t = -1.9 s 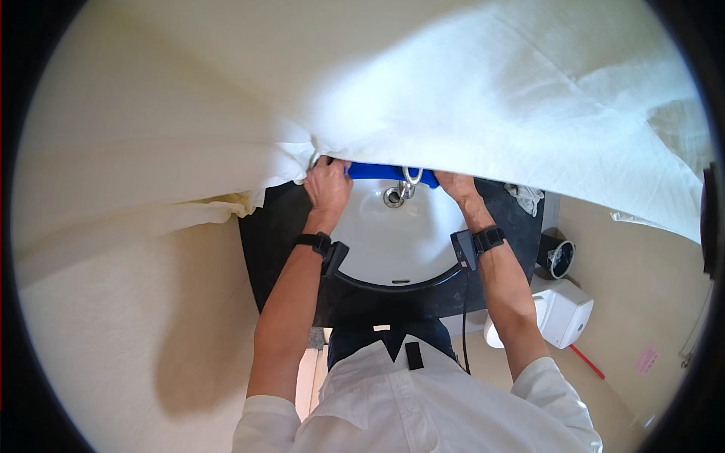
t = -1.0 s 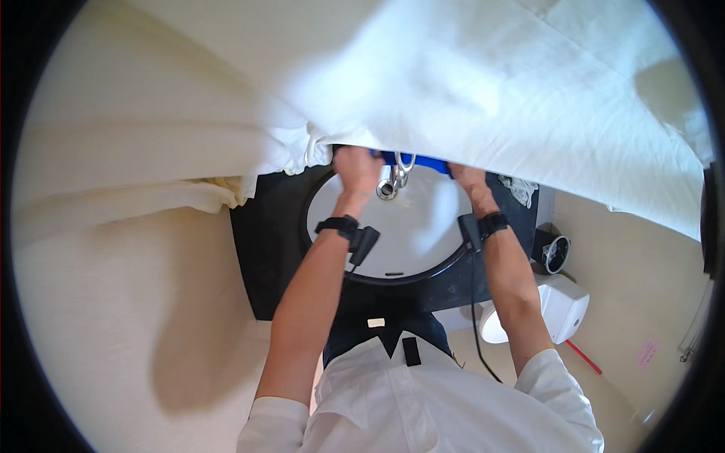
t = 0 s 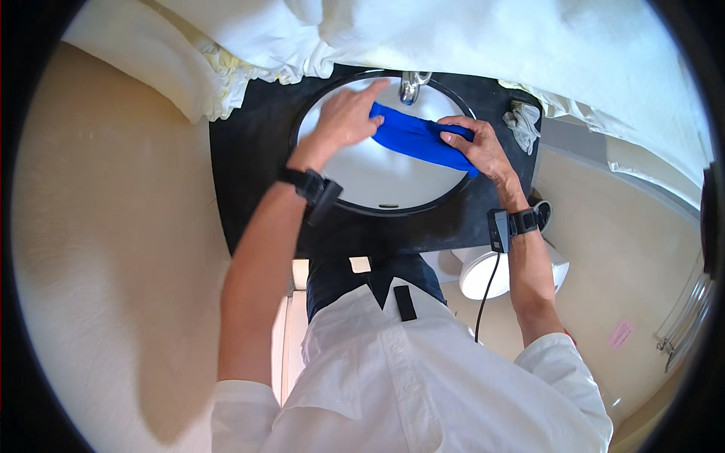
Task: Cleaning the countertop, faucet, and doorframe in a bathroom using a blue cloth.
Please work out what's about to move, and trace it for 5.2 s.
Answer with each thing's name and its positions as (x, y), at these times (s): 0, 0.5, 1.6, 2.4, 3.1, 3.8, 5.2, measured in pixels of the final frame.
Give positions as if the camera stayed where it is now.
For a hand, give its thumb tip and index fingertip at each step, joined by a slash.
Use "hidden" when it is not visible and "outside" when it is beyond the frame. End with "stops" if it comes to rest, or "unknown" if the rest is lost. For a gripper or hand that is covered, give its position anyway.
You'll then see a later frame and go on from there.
blue cloth: (419, 138) (391, 89) (380, 129) (397, 72) (393, 71) (382, 64) (407, 72)
left hand: (378, 117)/(378, 89) (361, 68)/(366, 40) (362, 122)/(357, 116) (350, 69)/(339, 62) (351, 62)/(342, 53) (354, 62)/(341, 55) (361, 71)/(349, 62)
right hand: (442, 136)/(443, 124) (418, 115)/(419, 101) (411, 148)/(410, 138) (433, 77)/(433, 63) (439, 48)/(444, 42) (423, 72)/(426, 65) (435, 78)/(439, 67)

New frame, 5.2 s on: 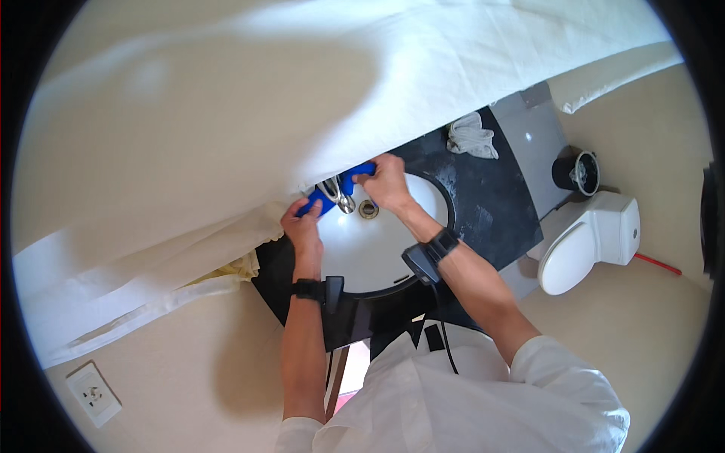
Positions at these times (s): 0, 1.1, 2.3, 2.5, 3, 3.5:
blue cloth: (344, 183) (364, 208) (489, 275) (485, 268) (488, 285) (473, 253)
left hand: (319, 202)/(309, 199) (337, 219)/(327, 212) (470, 278)/(442, 243) (450, 263)/(442, 247) (472, 291)/(465, 282) (439, 252)/(432, 244)
right hand: (359, 178)/(357, 168) (401, 222)/(394, 213) (486, 279)/(484, 256) (503, 305)/(500, 269) (525, 263)/(522, 255) (500, 217)/(497, 204)

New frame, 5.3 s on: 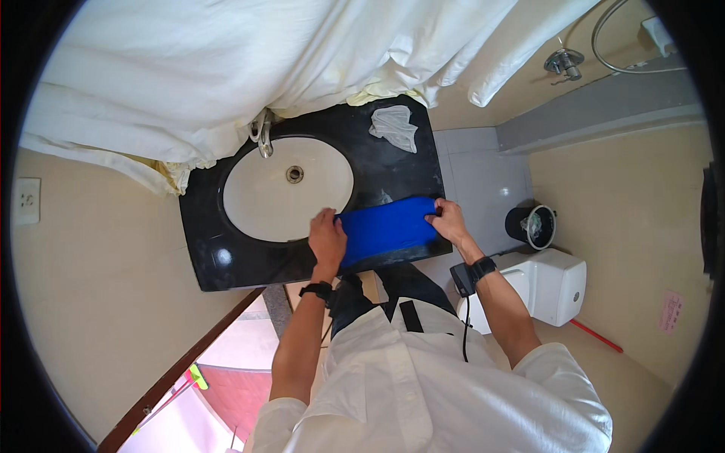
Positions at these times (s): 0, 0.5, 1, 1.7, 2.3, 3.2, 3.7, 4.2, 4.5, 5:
blue cloth: (386, 229) (349, 224) (362, 231) (340, 255) (296, 313) (203, 316) (227, 296) (197, 327) (187, 345) (218, 315)
left hand: (337, 222)/(333, 214) (350, 224)/(365, 226) (337, 238)/(331, 232) (320, 249)/(325, 236) (309, 322)/(303, 318) (219, 345)/(209, 361) (208, 337)/(201, 350) (210, 340)/(199, 345) (210, 340)/(199, 344) (211, 350)/(201, 350)
right hand: (424, 219)/(431, 210) (370, 238)/(369, 223) (387, 227)/(395, 208) (339, 259)/(337, 248) (317, 312)/(318, 307) (219, 332)/(203, 319) (235, 309)/(224, 301) (209, 336)/(196, 336) (195, 353)/(184, 357) (229, 327)/(219, 326)

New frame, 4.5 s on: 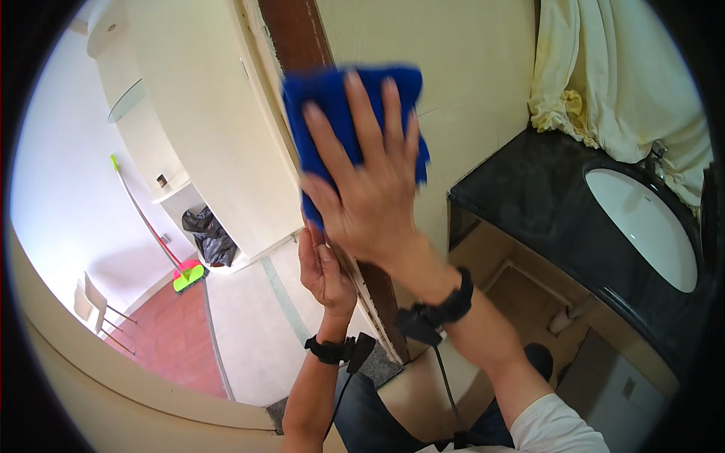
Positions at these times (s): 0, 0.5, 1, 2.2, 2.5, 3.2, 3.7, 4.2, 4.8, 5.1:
blue cloth: (351, 136) (389, 260) (364, 160) (402, 327) (365, 304) (391, 352) (388, 368) (387, 370) (384, 368) (378, 356)
left hand: (319, 250)/(301, 221) (297, 252)/(293, 219) (294, 248)/(292, 216) (312, 254)/(300, 222) (339, 247)/(309, 216) (349, 228)/(319, 211) (337, 234)/(312, 246) (322, 237)/(309, 243) (331, 226)/(313, 223) (342, 235)/(323, 231)
right hand: (310, 177)/(311, 117) (359, 295)/(362, 267) (322, 202)/(325, 150) (383, 345)/(393, 326) (352, 333)/(358, 309) (372, 365)/(393, 351) (382, 367)/(402, 360) (388, 366)/(400, 362) (384, 366)/(396, 358) (371, 364)/(390, 350)

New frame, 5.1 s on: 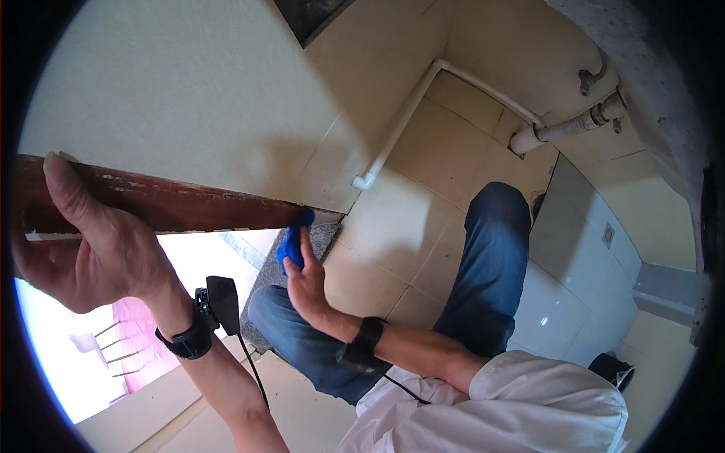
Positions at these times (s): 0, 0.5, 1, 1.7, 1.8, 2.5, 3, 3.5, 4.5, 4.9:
blue cloth: (292, 240) (303, 235) (283, 228) (329, 204) (319, 210) (335, 199) (353, 212) (332, 199) (398, 40) (323, 82)
left hand: (57, 172)/(42, 192) (52, 177)/(35, 201) (69, 164)/(27, 194) (65, 171)/(34, 191) (57, 174)/(33, 189) (61, 168)/(31, 188) (55, 218)/(57, 230) (72, 214)/(45, 227) (76, 188)/(60, 181) (83, 182)/(66, 181)
right hand: (287, 257)/(305, 225) (309, 258)/(313, 226) (305, 254)/(306, 210) (324, 228)/(334, 198) (319, 228)/(327, 195) (335, 216)/(347, 186) (356, 207)/(355, 197) (322, 213)/(334, 190) (384, 39)/(381, 29) (315, 101)/(331, 58)

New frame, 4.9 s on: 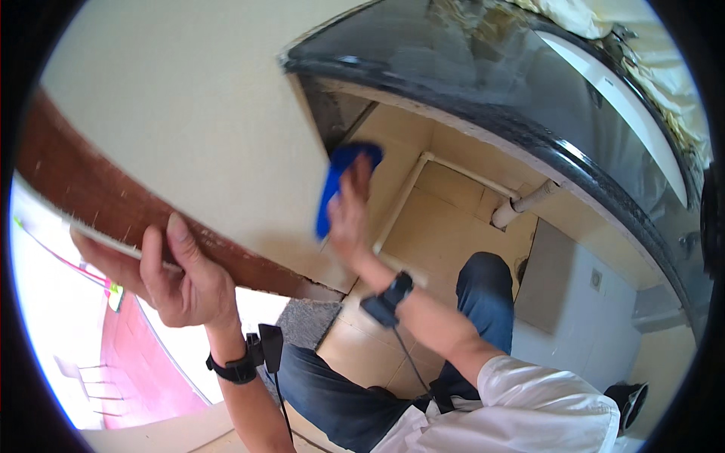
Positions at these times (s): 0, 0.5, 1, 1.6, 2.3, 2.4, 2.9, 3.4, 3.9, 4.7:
blue cloth: (340, 181) (317, 228) (311, 197) (302, 234) (326, 265) (326, 273) (372, 283) (367, 258) (373, 257) (383, 270)
left hand: (174, 224)/(161, 217) (174, 219)/(119, 233) (156, 266)/(107, 240) (164, 262)/(117, 239) (153, 270)/(112, 261) (157, 265)/(116, 256) (227, 271)/(183, 269) (243, 278)/(198, 277) (250, 276)/(207, 278) (271, 264)/(218, 268)
right hand: (333, 196)/(347, 162) (308, 238)/(318, 201) (293, 224)/(301, 178) (288, 270)/(280, 242) (310, 288)/(320, 265) (317, 291)/(329, 269) (379, 274)/(380, 261) (363, 261)/(368, 249) (371, 247)/(383, 240) (380, 259)/(390, 253)

